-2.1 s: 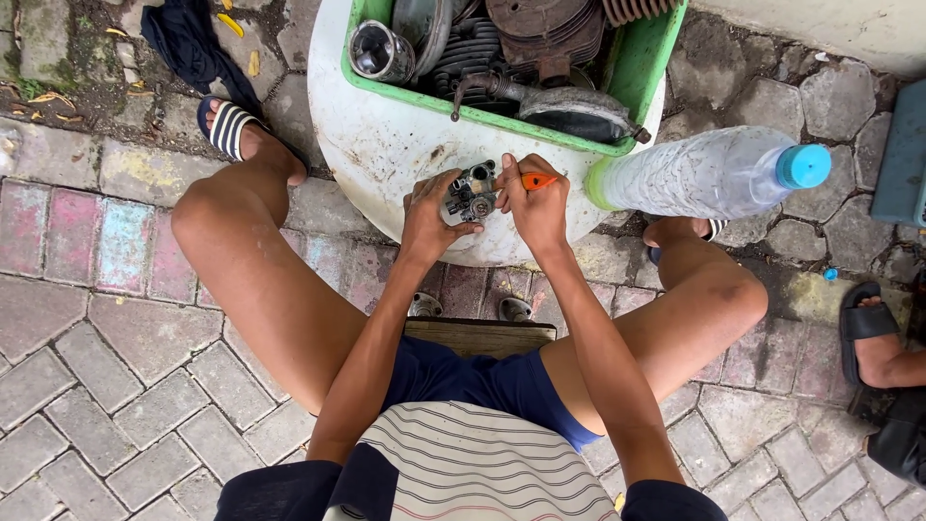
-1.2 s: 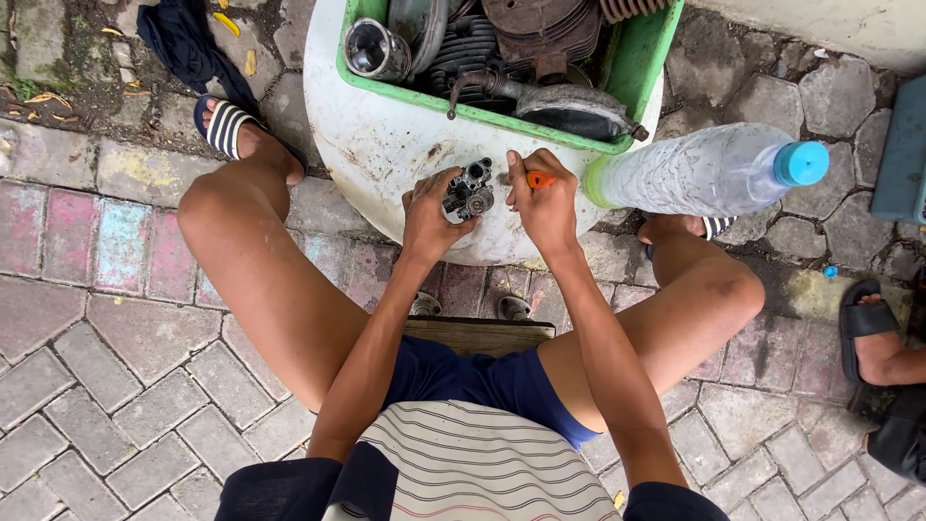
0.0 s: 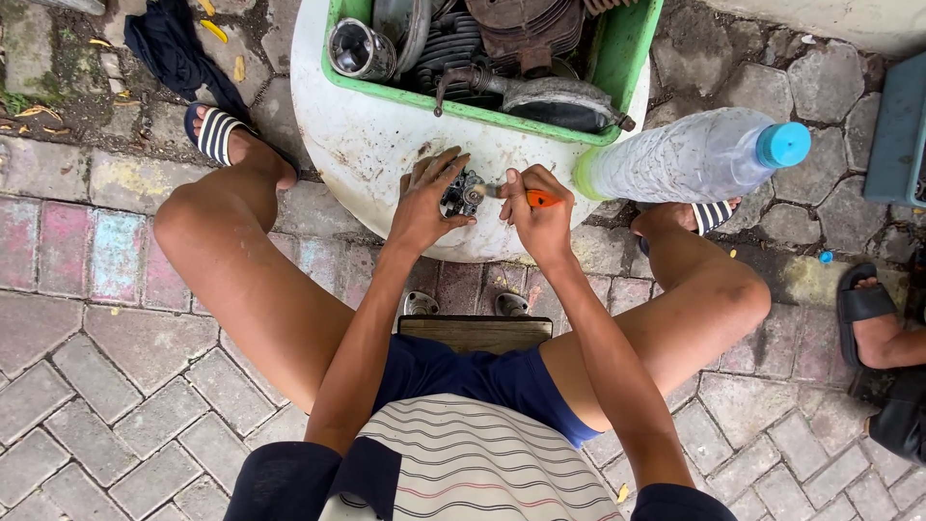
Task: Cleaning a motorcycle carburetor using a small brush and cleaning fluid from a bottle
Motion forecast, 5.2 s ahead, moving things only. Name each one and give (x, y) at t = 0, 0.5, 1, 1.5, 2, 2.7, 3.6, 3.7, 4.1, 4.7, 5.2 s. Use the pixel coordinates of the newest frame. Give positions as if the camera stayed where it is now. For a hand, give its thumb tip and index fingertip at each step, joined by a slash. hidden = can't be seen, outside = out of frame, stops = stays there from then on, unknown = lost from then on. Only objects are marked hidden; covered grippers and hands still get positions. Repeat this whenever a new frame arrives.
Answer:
small brush with orange handle: (525, 195) (521, 200) (514, 211) (524, 203) (516, 205) (506, 203) (503, 232) (500, 236) (500, 254) (511, 240) (533, 210)
left hand: (474, 225)/(468, 160) (477, 216)/(448, 169) (454, 212)/(444, 187) (471, 222)/(443, 163) (477, 215)/(453, 162) (463, 215)/(452, 161) (456, 218)/(450, 165) (452, 220)/(447, 168) (471, 188)/(470, 153) (469, 170)/(465, 150) (465, 162)/(461, 158)
right hand: (510, 171)/(504, 200) (506, 180)/(499, 203) (497, 190)/(492, 212) (512, 181)/(496, 206) (499, 184)/(486, 209) (483, 186)/(477, 209) (482, 218)/(478, 223) (480, 223)/(475, 226) (477, 244)/(473, 232) (497, 238)/(489, 221) (515, 204)/(506, 192)

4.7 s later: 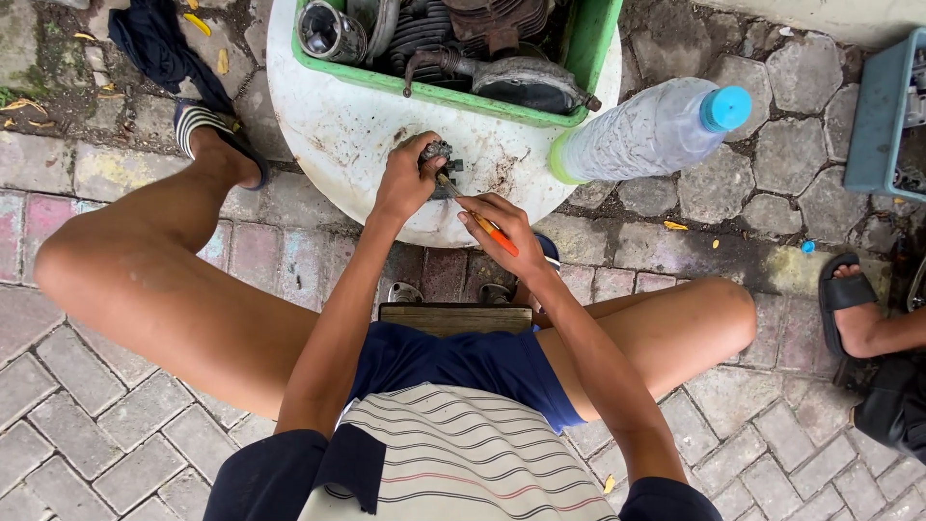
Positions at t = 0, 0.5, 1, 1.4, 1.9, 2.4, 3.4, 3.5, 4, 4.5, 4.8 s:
small brush with orange handle: (477, 216) (500, 186) (484, 207) (474, 210) (480, 200) (474, 204) (481, 194) (480, 193) (431, 212) (427, 200) (459, 182)
left hand: (441, 151)/(437, 133) (439, 145)/(436, 142) (435, 154)/(433, 148) (441, 151)/(434, 147) (433, 138)/(420, 135) (431, 128)/(428, 145) (439, 197)/(432, 138) (440, 200)/(432, 137) (429, 195)/(433, 139) (422, 191)/(427, 139) (444, 201)/(427, 142)
right hand: (463, 214)/(455, 196) (482, 180)/(473, 169) (470, 198)/(458, 182) (455, 195)/(445, 187) (466, 182)/(456, 174) (457, 188)/(444, 180) (466, 178)/(455, 164) (466, 177)/(454, 160) (415, 192)/(412, 184) (406, 184)/(408, 188) (439, 157)/(426, 177)

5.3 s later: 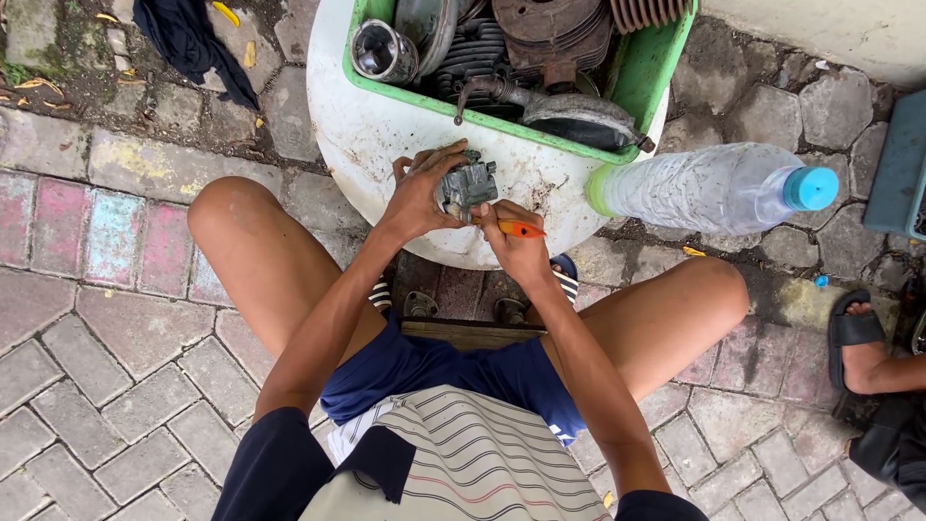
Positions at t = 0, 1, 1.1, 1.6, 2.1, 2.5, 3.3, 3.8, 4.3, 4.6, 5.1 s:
small brush with orange handle: (506, 224) (511, 223) (511, 223) (516, 217) (519, 210) (520, 214) (524, 232) (522, 222) (520, 220) (525, 220) (514, 227)
left hand: (472, 224)/(468, 163) (471, 217)/(468, 160) (472, 218)/(468, 162) (473, 216)/(470, 165) (470, 221)/(471, 166) (469, 221)/(472, 166) (473, 218)/(473, 161) (465, 200)/(456, 148) (465, 216)/(458, 147) (442, 216)/(458, 154) (447, 212)/(458, 148)
right hand: (482, 201)/(470, 220) (493, 197)/(488, 189) (487, 200)/(471, 197) (493, 196)/(484, 187) (507, 189)/(494, 180) (504, 199)/(491, 197) (506, 210)/(491, 203) (509, 203)/(498, 192) (505, 201)/(492, 193) (506, 201)/(492, 194) (491, 209)/(477, 206)

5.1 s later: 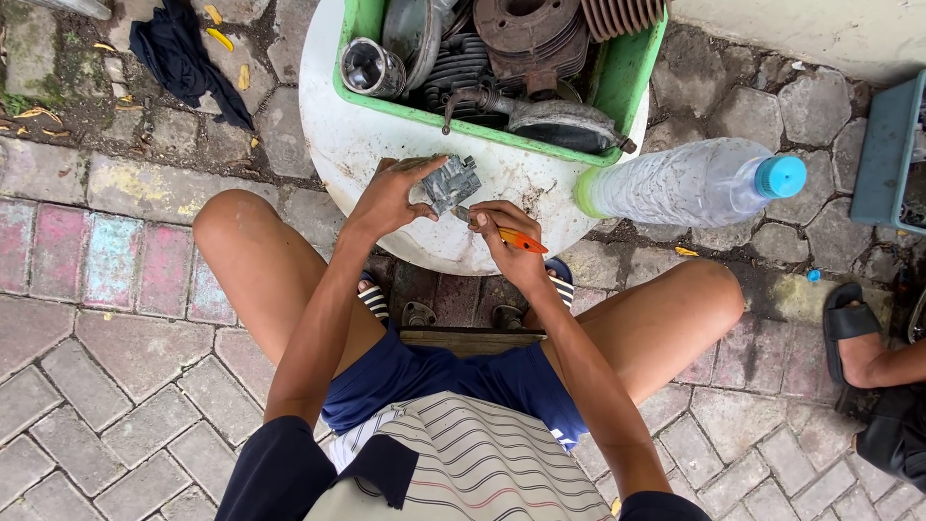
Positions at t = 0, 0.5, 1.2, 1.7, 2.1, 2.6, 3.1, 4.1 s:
small brush with orange handle: (503, 232) (513, 222) (500, 243) (507, 235) (515, 225) (514, 226) (512, 226) (518, 216)
left hand: (439, 221)/(447, 159) (450, 237)/(452, 153) (450, 232)/(458, 159) (449, 234)/(458, 159) (451, 236)/(459, 159) (450, 235)/(459, 158) (451, 236)/(460, 159) (463, 215)/(459, 157)
right hand: (481, 214)/(467, 212) (498, 204)/(484, 206) (493, 227)/(475, 226) (500, 218)/(480, 216) (511, 207)/(493, 202) (504, 210)/(487, 206) (503, 212)/(486, 207) (511, 202)/(496, 196)

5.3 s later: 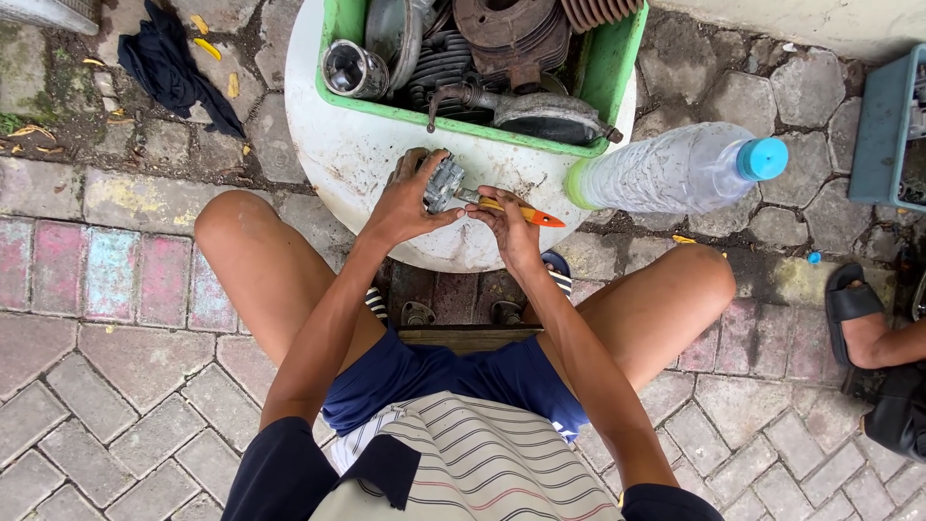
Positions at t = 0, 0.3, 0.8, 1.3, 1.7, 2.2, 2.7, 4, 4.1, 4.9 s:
grey metal carburetor: (443, 182) (443, 182) (444, 180) (442, 182) (443, 185) (463, 196) (464, 195) (465, 201) stops
small brush with orange handle: (509, 208) (507, 207) (512, 203) (491, 222) (492, 212) (512, 209) (513, 210) (522, 211) stops
left hand: (460, 213)/(446, 152) (464, 205)/(442, 146) (464, 205)/(432, 142) (449, 233)/(434, 147) (453, 227)/(439, 151) (467, 227)/(464, 160) (466, 231)/(465, 163) (467, 229)/(473, 168) stops
right hand: (501, 194)/(486, 189) (496, 196)/(475, 216) (506, 193)/(481, 207) (473, 200)/(470, 224) (480, 191)/(483, 213) (501, 185)/(493, 211) (502, 184)/(491, 213) (509, 190)/(490, 214) (498, 197)/(486, 227) (511, 206)/(499, 233)

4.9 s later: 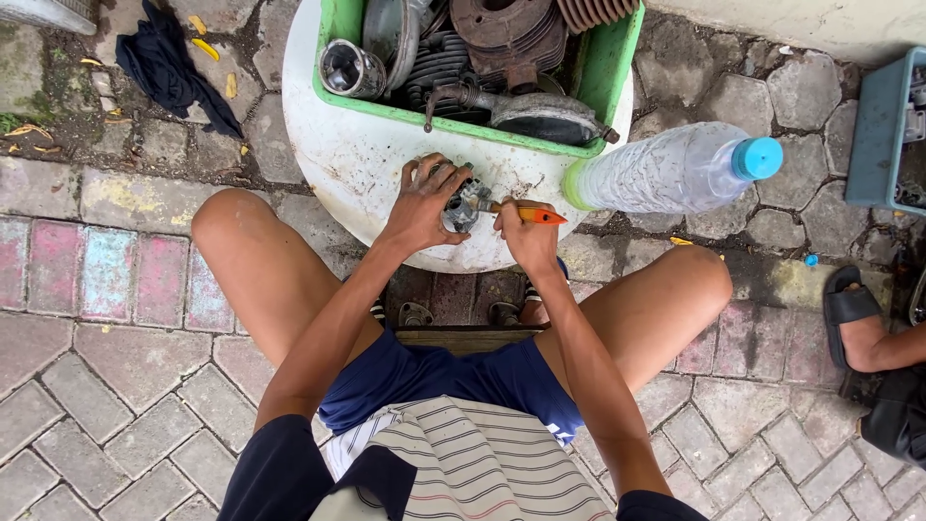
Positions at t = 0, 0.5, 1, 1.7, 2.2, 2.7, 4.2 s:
grey metal carburetor: (463, 204) (467, 203) (466, 195) (465, 186) (465, 184) (466, 179) (460, 184)
small brush with orange handle: (519, 211) (522, 215) (526, 212) (519, 217) (530, 208) (526, 212) (531, 189)
left hand: (464, 233)/(471, 173) (468, 231)/(471, 174) (473, 225)/(462, 167) (475, 213)/(469, 163) (479, 211)/(470, 161) (461, 217)/(472, 167) (470, 206)/(458, 188)
right hand: (508, 207)/(497, 234) (511, 204)/(498, 231) (515, 206)/(502, 229) (500, 197)/(493, 229) (518, 199)/(499, 223) (515, 206)/(500, 226) (524, 181)/(505, 197)

